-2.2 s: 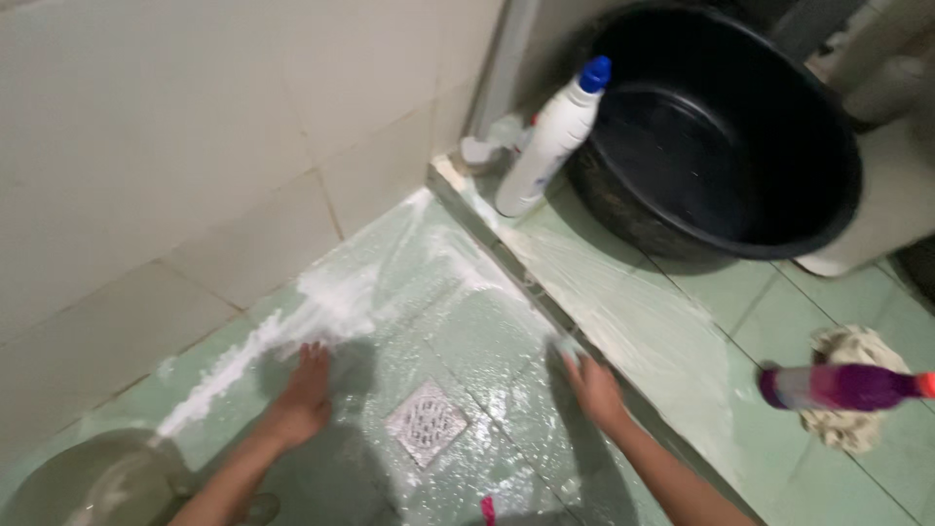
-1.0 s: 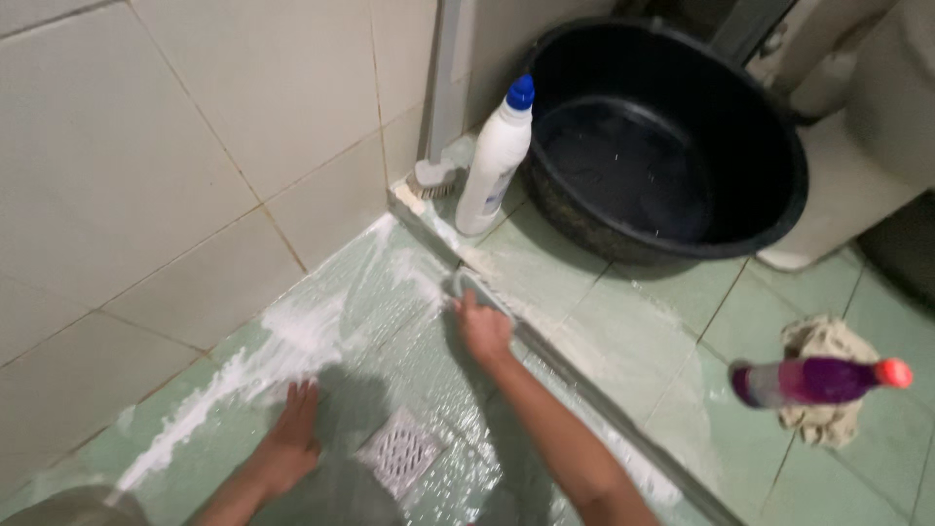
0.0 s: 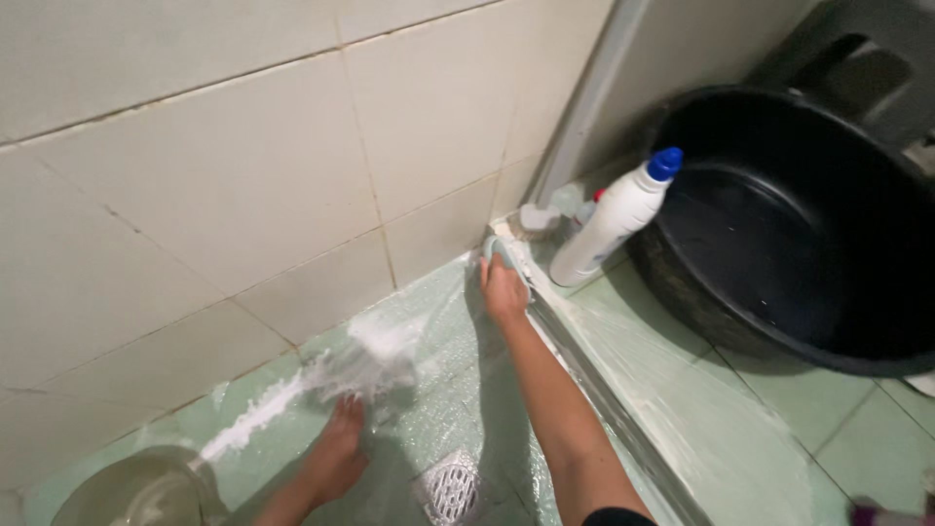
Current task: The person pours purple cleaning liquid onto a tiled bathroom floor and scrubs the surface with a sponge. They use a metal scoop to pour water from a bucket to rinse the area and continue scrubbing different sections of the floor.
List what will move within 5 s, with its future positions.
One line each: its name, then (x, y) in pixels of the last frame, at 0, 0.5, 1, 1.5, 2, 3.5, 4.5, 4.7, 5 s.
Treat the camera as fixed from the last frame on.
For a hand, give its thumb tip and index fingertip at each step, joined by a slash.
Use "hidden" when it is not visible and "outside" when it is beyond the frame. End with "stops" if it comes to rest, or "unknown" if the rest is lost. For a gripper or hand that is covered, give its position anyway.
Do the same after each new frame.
pale blue-green scrub brush: (505, 266) (596, 395) (527, 306) (524, 304) (606, 457) (492, 262) (441, 291) (403, 312) (213, 423)
left hand: (359, 457)/(356, 398) (380, 442)/(381, 387) (382, 468)/(382, 414) (378, 474)/(387, 418) (319, 455)/(322, 427) (376, 466)/(372, 427) (254, 500)/(264, 482) (222, 519)/(234, 501) (192, 521)/(183, 511)
right hand: (481, 261)/(493, 263) (582, 409)/(593, 394) (513, 312)/(522, 303) (515, 308)/(523, 326) (588, 428)/(591, 428) (479, 278)/(509, 253) (420, 296)/(450, 289) (385, 311)/(423, 301) (199, 446)/(202, 409)

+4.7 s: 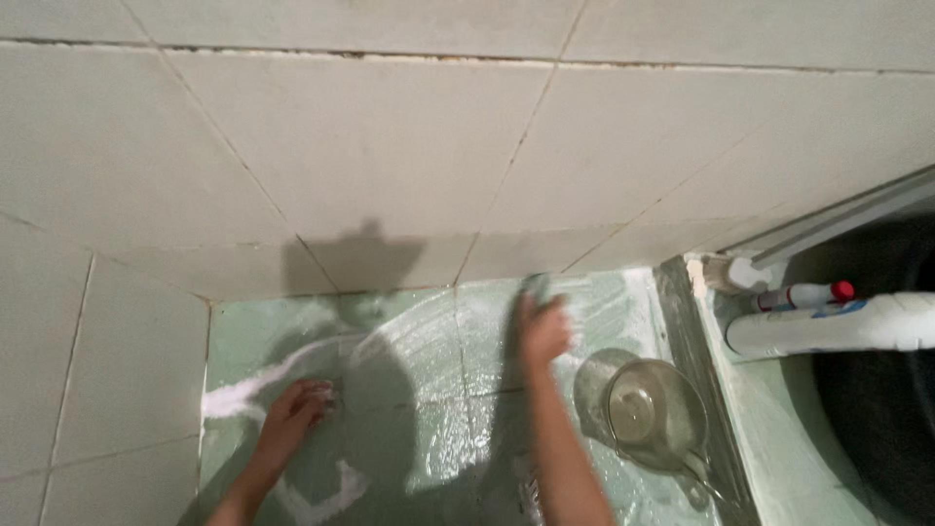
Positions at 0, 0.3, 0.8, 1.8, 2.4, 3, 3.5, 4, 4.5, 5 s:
pale blue-green scrub brush: (539, 300) (347, 316) (561, 293) (247, 307) (269, 366) (401, 475) outside (459, 446) (435, 413) (471, 304)
left hand: (317, 398)/(328, 387) (297, 388)/(291, 375) (318, 375)/(315, 359) (241, 421)/(255, 426) (225, 413)/(240, 432) (252, 406)/(255, 428) (280, 393)/(275, 418) (299, 404)/(292, 426) (273, 421)/(268, 441) (265, 446)/(259, 446)
right hand: (526, 291)/(560, 298) (330, 330)/(343, 299) (549, 293)/(575, 298) (242, 336)/(254, 298) (249, 399)/(253, 379) (397, 497)/(396, 466) outside/(354, 510) (447, 459)/(450, 443) (415, 412)/(435, 403) (458, 312)/(481, 309)

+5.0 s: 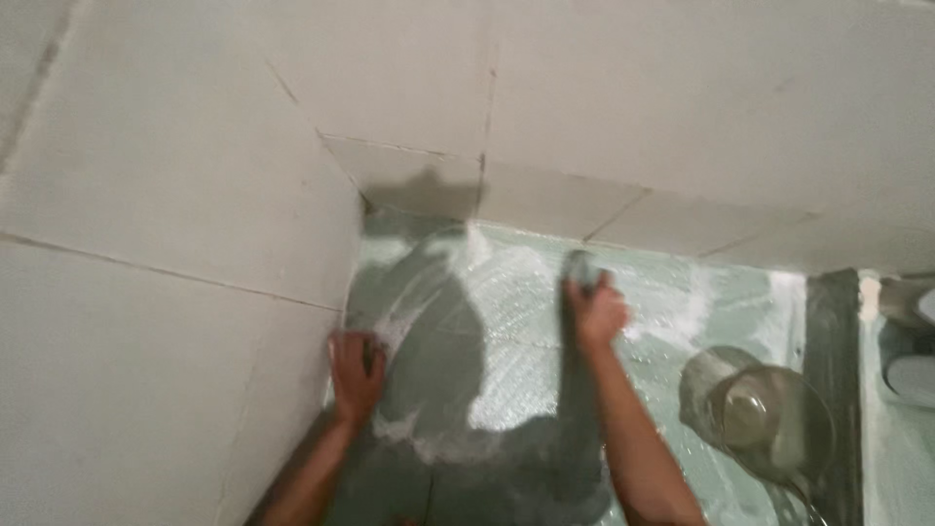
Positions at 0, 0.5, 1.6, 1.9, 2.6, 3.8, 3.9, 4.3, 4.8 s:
pale blue-green scrub brush: (584, 279) (381, 258) (452, 361) (487, 354) (548, 315) (484, 326) (541, 299) (513, 320) (425, 310)
left hand: (376, 350)/(371, 348) (433, 425)/(432, 398) (398, 357)/(370, 325) (397, 356)/(370, 322) (393, 364)/(367, 331) (399, 363)/(372, 332) (399, 363)/(372, 333) (398, 358)/(377, 330) (455, 336)/(435, 293)
right hand: (570, 283)/(593, 288) (377, 275)/(384, 255) (450, 361)/(455, 339) (465, 352)/(475, 327) (562, 319)/(553, 314) (475, 318)/(492, 322) (534, 308)/(553, 307) (499, 320)/(534, 314) (514, 336)/(514, 328)

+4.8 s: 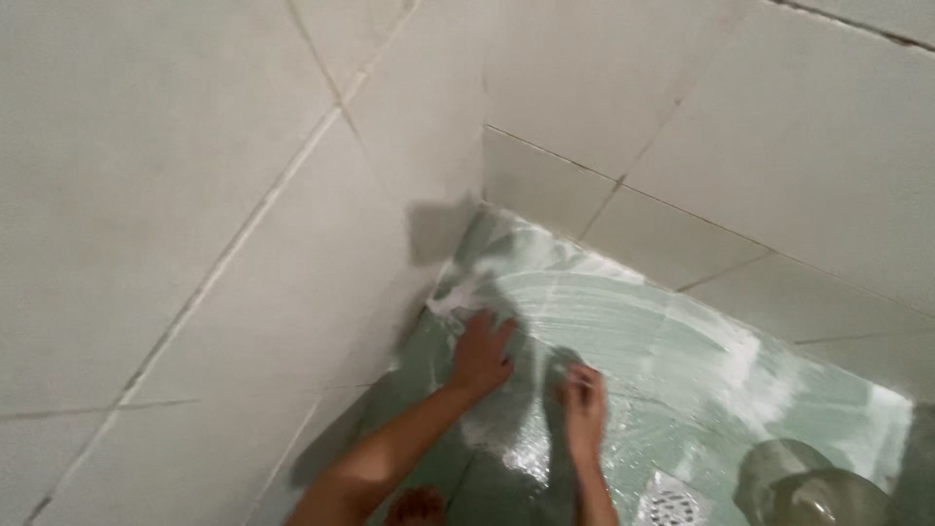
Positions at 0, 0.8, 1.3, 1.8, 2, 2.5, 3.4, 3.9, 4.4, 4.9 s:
pale blue-green scrub brush: (492, 324) (442, 283) (385, 367) (465, 236) (411, 339) (427, 319) (383, 385) (449, 264) (452, 239) (488, 407)
left hand: (513, 357)/(506, 312) (446, 310)/(458, 288) (391, 397)/(396, 368) (468, 257)/(476, 237) (419, 359)/(423, 338) (426, 346)/(440, 325) (376, 413)/(397, 389) (445, 293)/(454, 275) (447, 272)/(466, 258) (459, 373)/(471, 359)
right hand: (571, 375)/(572, 368) (553, 385)/(550, 379) (571, 393)/(569, 382) (596, 400)/(592, 392) (588, 403)/(584, 394) (568, 414)/(562, 405) (562, 421)/(555, 411) (561, 410)/(554, 403) (563, 397)/(558, 388) (472, 432)/(504, 394)

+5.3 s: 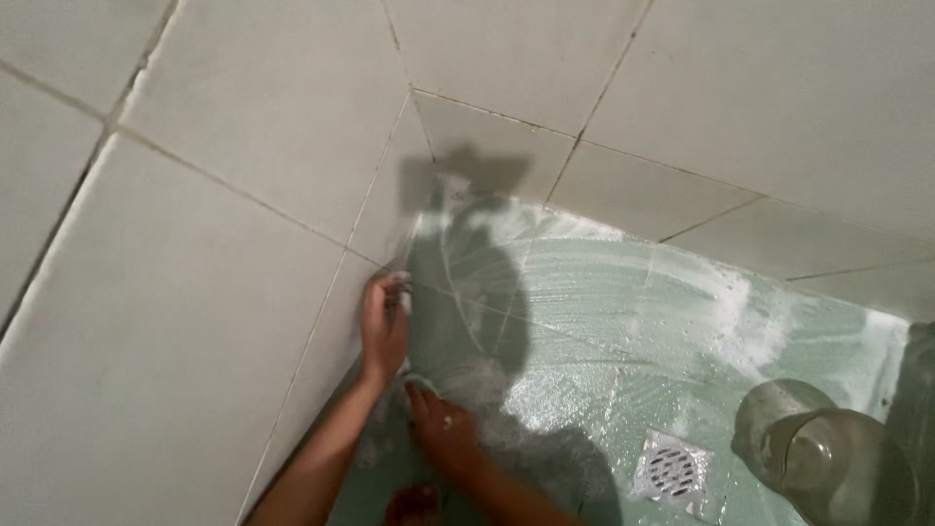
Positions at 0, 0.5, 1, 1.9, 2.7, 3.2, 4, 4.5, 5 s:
pale blue-green scrub brush: (422, 394) (600, 306) (572, 324) (661, 355) (673, 352) (659, 383) (543, 510) (546, 486) (511, 415)
left hand: (402, 299)/(404, 281) (418, 307)/(418, 289) (442, 318)/(445, 297) (450, 337)/(449, 306) (451, 341)/(453, 308) (453, 344)/(458, 311) (455, 342)/(461, 309) (454, 338)/(461, 305) (449, 336)/(454, 302)
right hand: (457, 393)/(443, 364) (616, 320)/(630, 295) (567, 346)/(578, 328) (652, 364)/(683, 353) (654, 381)/(667, 364) (635, 404)/(660, 384) (587, 485)/(587, 461) (582, 475)/(577, 459) (533, 402)/(537, 393)

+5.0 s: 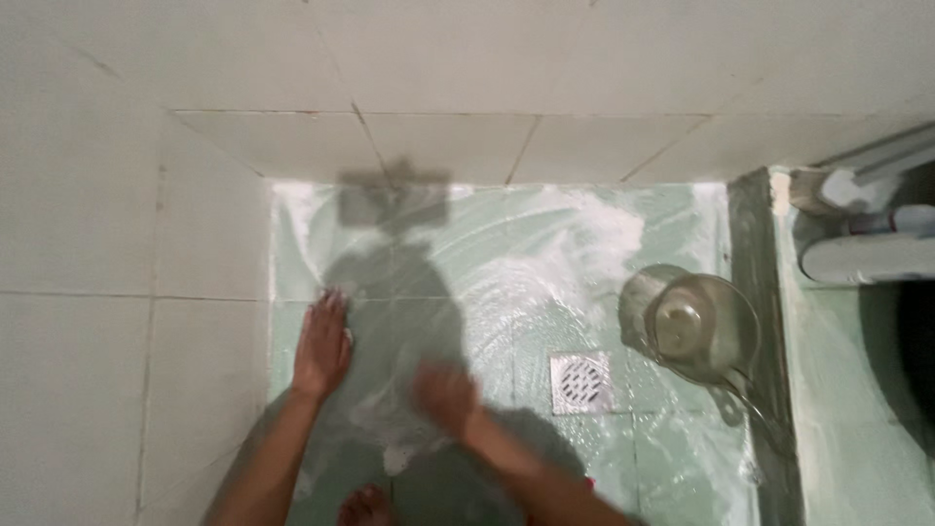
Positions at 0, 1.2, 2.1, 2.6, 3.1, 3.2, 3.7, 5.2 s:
pale blue-green scrub brush: (431, 383) (589, 230) (484, 211) (638, 207) (370, 207) (320, 210) (420, 205) (710, 363)
translucent grey water scoop with handle: (701, 327) (701, 327) (701, 327) (701, 327) (701, 327) (701, 327) (701, 327) (629, 343)
left hand: (347, 332)/(341, 297) (312, 315)/(308, 280) (325, 325)/(313, 290) (335, 320)/(317, 289) (321, 322)/(308, 291) (326, 324)/(311, 295) (329, 319)/(311, 287) (565, 307)/(561, 301)
right hand: (449, 363)/(448, 353) (566, 233)/(599, 226) (474, 224)/(474, 205) (616, 223)/(633, 224) (345, 222)/(355, 216) (302, 226)/(316, 228) (382, 216)/(400, 223) (705, 351)/(687, 368)

